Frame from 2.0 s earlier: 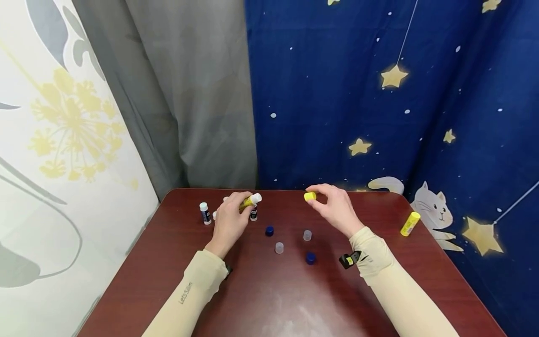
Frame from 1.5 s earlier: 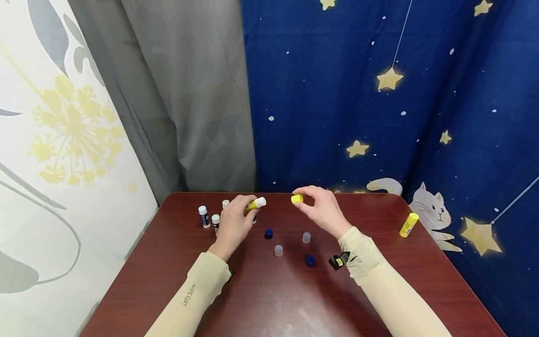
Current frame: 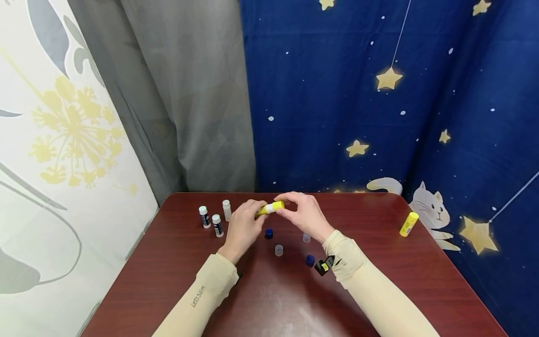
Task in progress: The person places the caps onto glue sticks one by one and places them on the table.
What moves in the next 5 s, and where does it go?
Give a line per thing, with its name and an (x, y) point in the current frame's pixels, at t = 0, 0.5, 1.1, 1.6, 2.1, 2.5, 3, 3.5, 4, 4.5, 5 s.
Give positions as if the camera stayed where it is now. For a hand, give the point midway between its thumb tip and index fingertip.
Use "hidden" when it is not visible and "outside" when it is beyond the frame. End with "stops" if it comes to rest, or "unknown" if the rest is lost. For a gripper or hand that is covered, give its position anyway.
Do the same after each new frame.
yellow glue stick: (265, 210) (264, 212) (264, 213) (264, 215) (266, 215) (267, 216) (264, 219) (262, 216) (264, 210) (290, 199) (319, 193)
yellow cap: (279, 205) (276, 208) (274, 209) (273, 212) (274, 211) (274, 212) (271, 215) (272, 211) (279, 203) (304, 192) (333, 186)
right hand: (271, 206) (268, 209) (268, 211) (267, 213) (267, 213) (267, 214) (263, 217) (263, 212) (270, 206) (295, 195) (325, 189)

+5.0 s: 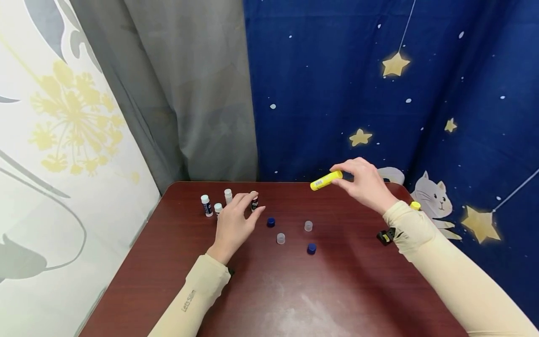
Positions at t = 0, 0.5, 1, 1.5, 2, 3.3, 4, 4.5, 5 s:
yellow glue stick: (323, 183) (348, 184) (373, 190) (388, 205) (394, 213) (395, 215) stops
yellow cap: (337, 175) (361, 175) (385, 180) (396, 194) (401, 202) (402, 204) stops
right hand: (328, 178) (353, 178) (378, 181) (389, 197) (394, 205) (394, 206) (385, 183) (370, 174) (347, 180)

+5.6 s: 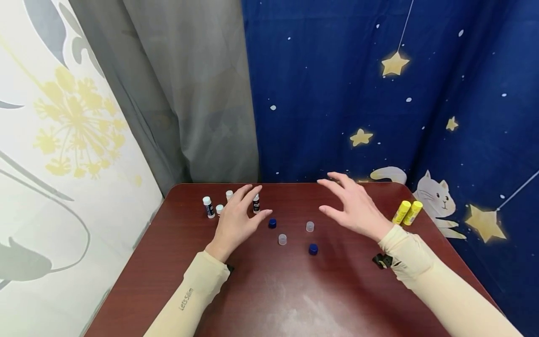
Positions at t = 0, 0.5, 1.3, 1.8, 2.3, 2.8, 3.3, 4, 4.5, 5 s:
black and white glue stick: (220, 210) (220, 210) (220, 210) (220, 210) (220, 210) (222, 213) (222, 213) (224, 207) (227, 202) (233, 203)
left hand: (261, 200) (266, 207) (235, 197) (219, 201) (217, 206) (220, 212) (219, 212) (222, 205) (226, 202) (235, 203)
right hand: (315, 196) (300, 209) (299, 217) (305, 221) (311, 223) (312, 226) (313, 226) (312, 221) (306, 211) (304, 223)

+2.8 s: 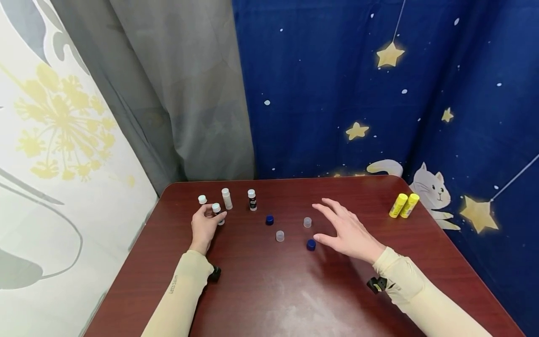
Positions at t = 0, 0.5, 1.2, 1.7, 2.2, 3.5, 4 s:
black and white glue stick: (217, 213) (218, 212) (219, 207) (221, 202) (225, 205) stops
left hand: (216, 210) (216, 210) (218, 204) (222, 201) (231, 202) stops
right hand: (309, 222) (310, 223) (308, 217) (302, 208) (301, 219) (300, 225) (304, 218)

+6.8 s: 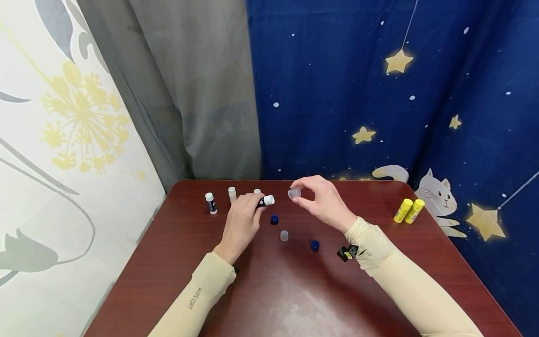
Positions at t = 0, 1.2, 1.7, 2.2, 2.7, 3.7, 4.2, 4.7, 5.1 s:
black and white glue stick: (264, 202) (267, 203) (267, 204) (267, 205) (269, 205) (269, 207) (269, 208) (269, 210) (267, 213)
clear plastic cap: (294, 194) (280, 200) (280, 200) (280, 200) (280, 202) (278, 204) (278, 205) (277, 208) (275, 211)
left hand: (260, 202) (261, 204) (263, 205) (263, 206) (265, 206) (266, 207) (267, 208) (266, 210) (265, 213)
right hand: (287, 195) (272, 201) (272, 201) (272, 202) (272, 203) (271, 206) (271, 207) (269, 209) (269, 212)

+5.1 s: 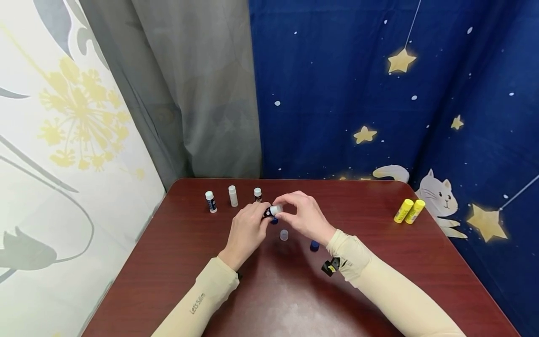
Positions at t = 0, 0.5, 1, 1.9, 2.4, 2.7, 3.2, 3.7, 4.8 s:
black and white glue stick: (268, 213) (269, 211) (281, 205) (331, 193) (353, 192) (361, 194) (373, 199) (381, 205) (387, 213)
clear plastic cap: (276, 210) (282, 205) (295, 199) (345, 187) (366, 185) (373, 187) (383, 191) (390, 196) (393, 204)
left hand: (266, 212) (265, 208) (263, 210) (260, 212) (258, 212) (257, 212) (255, 212) stops
right hand: (270, 211) (274, 207) (287, 200) (337, 189) (359, 187) (367, 188) (377, 192) (383, 197) (387, 204)

